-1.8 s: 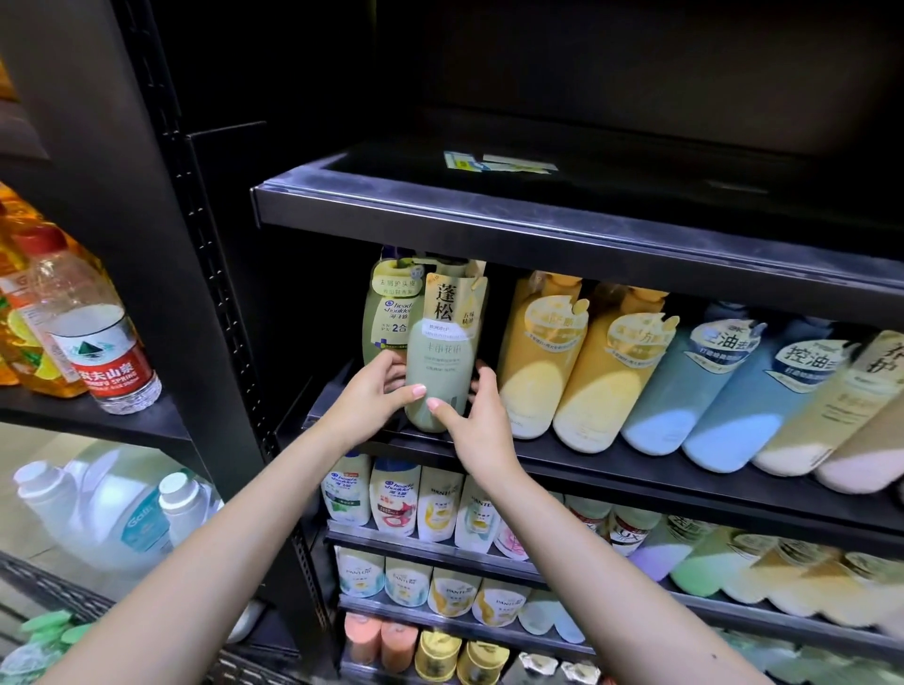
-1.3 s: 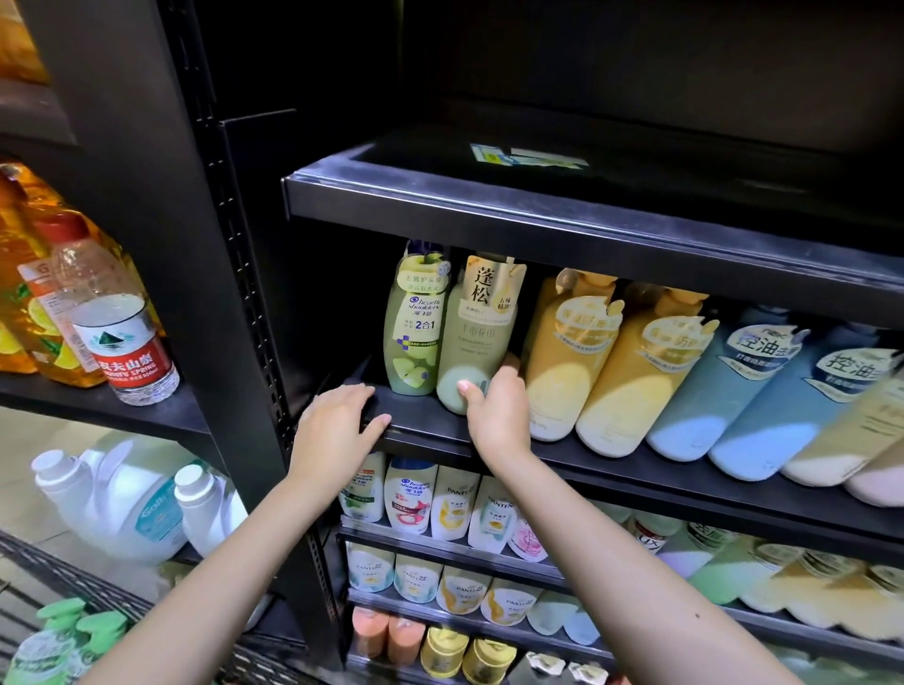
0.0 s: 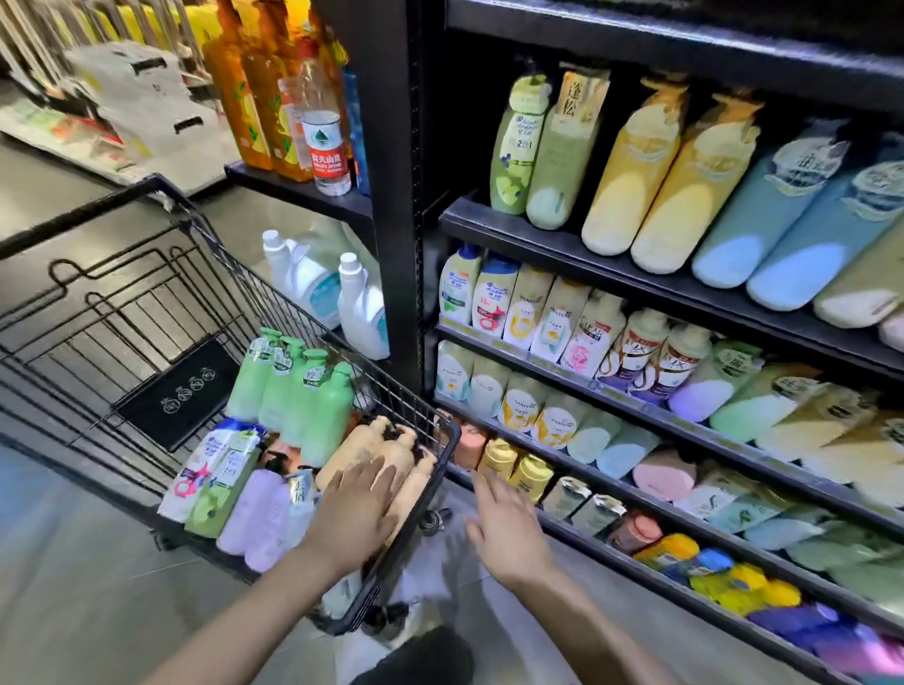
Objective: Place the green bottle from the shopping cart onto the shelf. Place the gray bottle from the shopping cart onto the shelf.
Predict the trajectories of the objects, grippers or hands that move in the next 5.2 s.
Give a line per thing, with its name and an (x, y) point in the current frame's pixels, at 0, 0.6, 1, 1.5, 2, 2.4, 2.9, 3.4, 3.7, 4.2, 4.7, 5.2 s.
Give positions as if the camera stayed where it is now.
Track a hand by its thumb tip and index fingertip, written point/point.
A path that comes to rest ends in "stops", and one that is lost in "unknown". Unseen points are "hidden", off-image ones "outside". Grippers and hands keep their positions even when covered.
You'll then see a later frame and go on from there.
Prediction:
gray pump bottle: (299, 511) (299, 511) (299, 511) (294, 515) (298, 523) (301, 528) (278, 474) (243, 441) (256, 433) (432, 414) (572, 298) outside
gray pump bottle: (340, 590) (340, 590) (340, 590) (344, 559) (346, 555) (350, 556) (342, 533) (342, 478) (353, 479) (526, 462) (676, 358) (733, 6)
left hand: (394, 515)/(392, 467) (262, 553)/(257, 536) (254, 525)/(253, 513) (295, 532)/(283, 520) (313, 519)/(291, 512) (316, 518)/(302, 507) (284, 486)/(281, 467) (255, 427)/(275, 414) (274, 411)/(299, 401) (441, 391)/(460, 373) (598, 235)/(598, 228) outside
right hand: (469, 509)/(471, 463) (334, 581)/(345, 551) (321, 551)/(350, 539) (323, 568)/(356, 554) (322, 565)/(346, 551) (322, 561)/(345, 549) (307, 534)/(333, 515) (289, 475)/(324, 463) (295, 477)/(346, 456) (492, 494)/(510, 452) (662, 376)/(676, 337) (710, 19)/outside

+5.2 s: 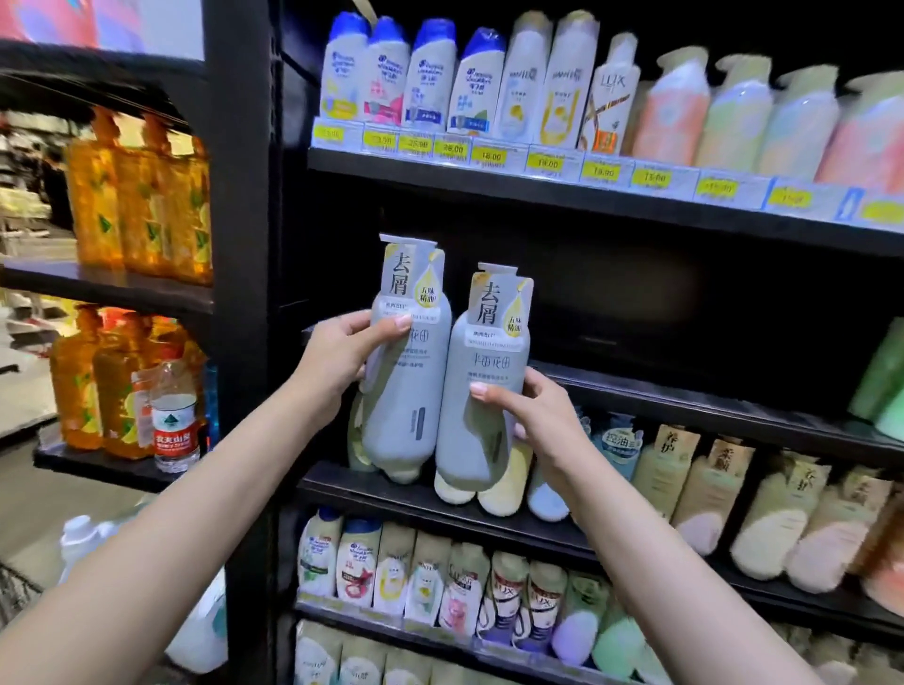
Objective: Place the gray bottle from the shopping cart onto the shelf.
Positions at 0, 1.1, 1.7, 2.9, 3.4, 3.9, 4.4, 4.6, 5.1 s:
gray pump bottle: (405, 360) (371, 260) (363, 283) (378, 264) (368, 263) (356, 261) (347, 290) stops
gray pump bottle: (483, 381) (425, 269) (423, 287) (425, 271) (416, 269) (405, 266) (395, 296) stops
left hand: (411, 319)/(414, 317) (371, 243)/(378, 236) (371, 244)/(374, 257) (374, 241)/(377, 240) (371, 285)/(364, 266) (356, 289)/(343, 267) (348, 476)/(337, 415) outside/(270, 662) outside
right hand: (471, 392)/(478, 370) (413, 284)/(426, 266) (420, 289)/(424, 283) (413, 280)/(427, 277) (408, 301)/(429, 286) (397, 299)/(419, 286) (400, 486)/(418, 438) outside/(377, 643) outside

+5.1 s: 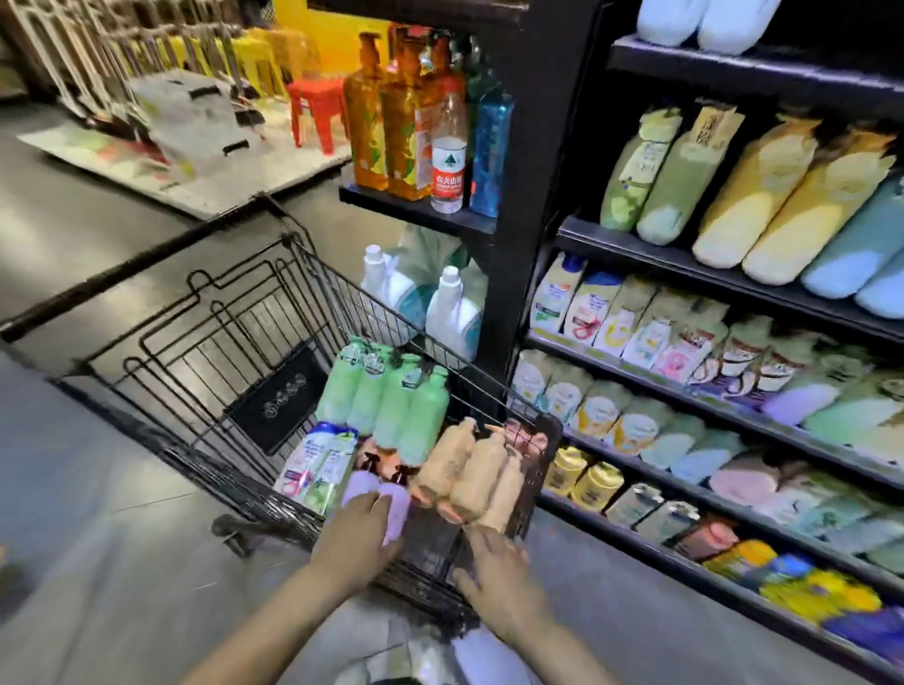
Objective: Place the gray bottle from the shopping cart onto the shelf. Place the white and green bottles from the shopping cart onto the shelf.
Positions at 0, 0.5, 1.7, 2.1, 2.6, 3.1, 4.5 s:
white shampoo bottle with blue cap: (304, 460) (304, 460) (299, 472) (299, 470) (303, 414) (365, 403) (629, 268)
green 2-in-1 shampoo bottle: (331, 472) (331, 472) (323, 479) (324, 476) (352, 438) (424, 436) (730, 309)
left hand: (393, 537)/(386, 506) (272, 470)/(277, 448) (309, 471)/(306, 462) (305, 471)/(307, 465) (312, 418)/(322, 408) (368, 400)/(380, 399) (633, 265)/(624, 270)
right hand: (451, 559)/(456, 513) (334, 497)/(352, 480) (310, 487)/(331, 496) (314, 486)/(327, 487) (345, 455)/(362, 452) (405, 451)/(440, 448) (709, 334)/(714, 323)

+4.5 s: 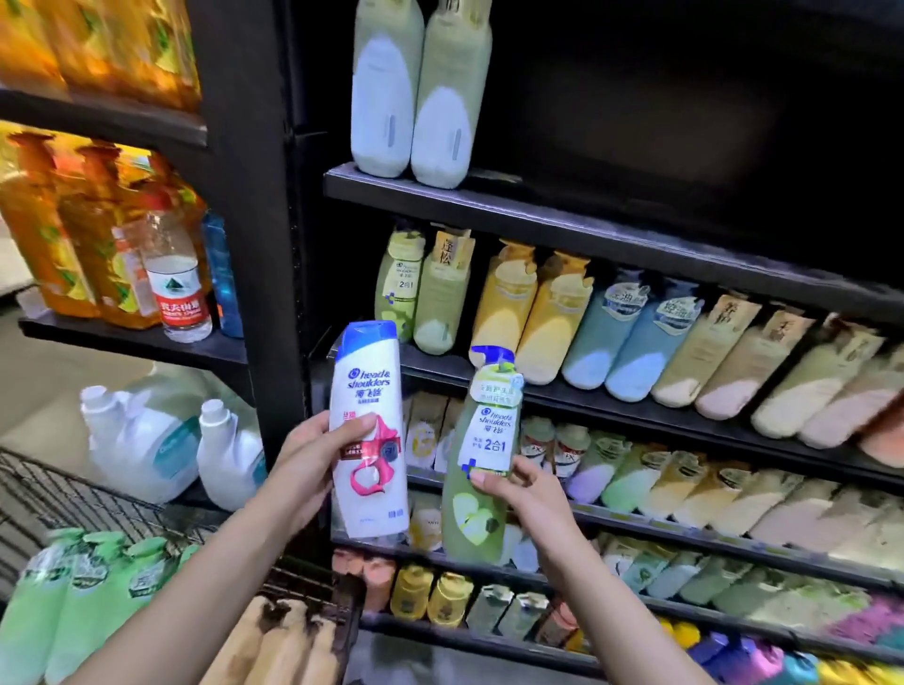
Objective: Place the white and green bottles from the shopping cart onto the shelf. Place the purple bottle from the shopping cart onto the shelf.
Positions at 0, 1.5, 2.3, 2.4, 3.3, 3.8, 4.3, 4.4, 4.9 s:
white shampoo bottle with blue cap: (367, 431) (359, 290) stops
green 2-in-1 shampoo bottle: (482, 459) (405, 302) stops
left hand: (372, 424)/(377, 419) (366, 303)/(355, 286) (363, 319)/(354, 309) (364, 318)/(354, 306) (361, 325)/(347, 326) (378, 465)/(357, 422) outside/(303, 675) outside outside
right hand: (470, 486)/(478, 464) (394, 325)/(409, 313) (397, 320)/(422, 319) (397, 318)/(422, 318) (403, 339)/(423, 341) (437, 474)/(448, 446) outside outside outside

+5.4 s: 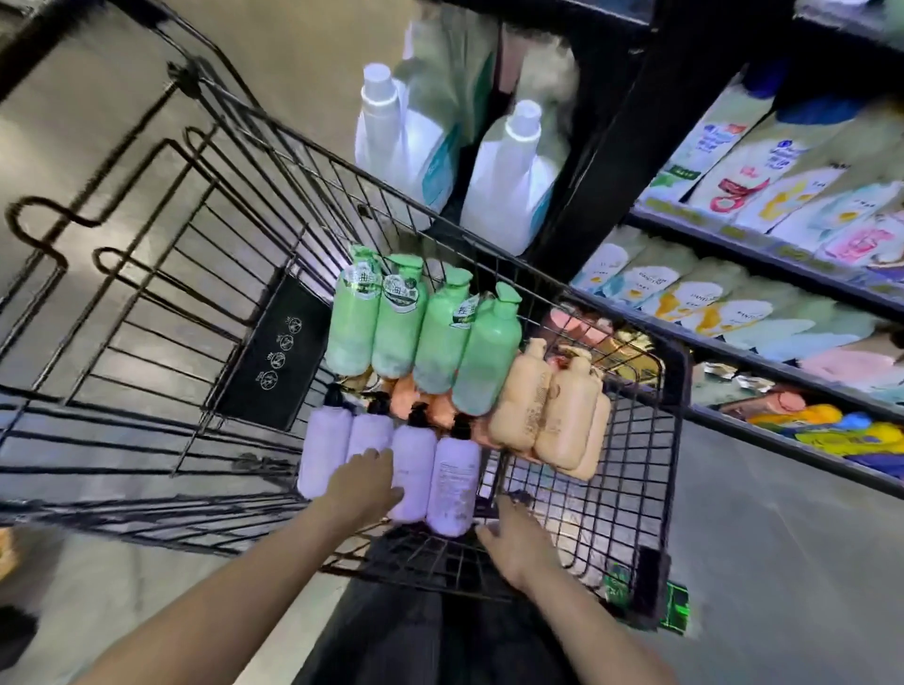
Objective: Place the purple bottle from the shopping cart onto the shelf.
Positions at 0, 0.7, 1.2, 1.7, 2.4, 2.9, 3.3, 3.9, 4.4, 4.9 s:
purple pump bottle: (411, 468) (413, 465) (417, 466) (424, 460) (391, 454) (465, 399) outside outside hidden hidden
purple pump bottle: (453, 480) (454, 478) (463, 483) (479, 489) (465, 485) (572, 446) outside outside hidden hidden
left hand: (400, 486)/(387, 461) (416, 464)/(393, 454) (418, 463)/(395, 458) (447, 465)/(404, 461) (415, 446)/(387, 441) (505, 414)/(476, 360) outside unknown
right hand: (475, 523)/(493, 508) (426, 500)/(457, 492) (442, 497)/(466, 485) (467, 507)/(479, 489) (452, 503)/(461, 484) (561, 497)/(572, 444) outside outside unknown

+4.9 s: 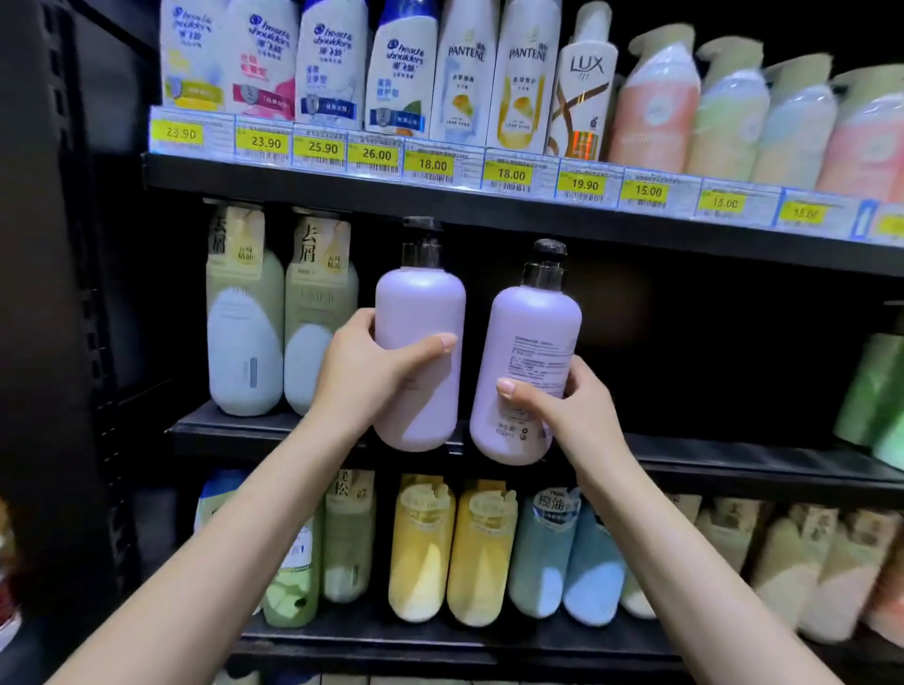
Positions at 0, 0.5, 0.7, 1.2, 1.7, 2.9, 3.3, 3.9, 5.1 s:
purple pump bottle: (418, 349) (442, 354) (438, 355) (437, 356) (442, 356) (434, 355) (425, 349) (423, 342) hidden
purple pump bottle: (524, 364) (519, 362) (516, 361) (517, 362) (519, 365) (505, 362) (491, 353) (486, 349) hidden
left hand: (456, 341)/(412, 328) (481, 349)/(420, 342) (464, 374)/(414, 343) (447, 417)/(422, 375) (459, 417)/(425, 373) (452, 413)/(416, 369) (440, 399)/(408, 372) (436, 411)/(399, 390) unknown
right hand: (500, 389)/(521, 361) (491, 382)/(519, 360) (502, 388)/(524, 355) (491, 405)/(520, 369) (507, 415)/(526, 365) (488, 416)/(521, 362) (472, 401)/(511, 354) (479, 409)/(517, 368) unknown

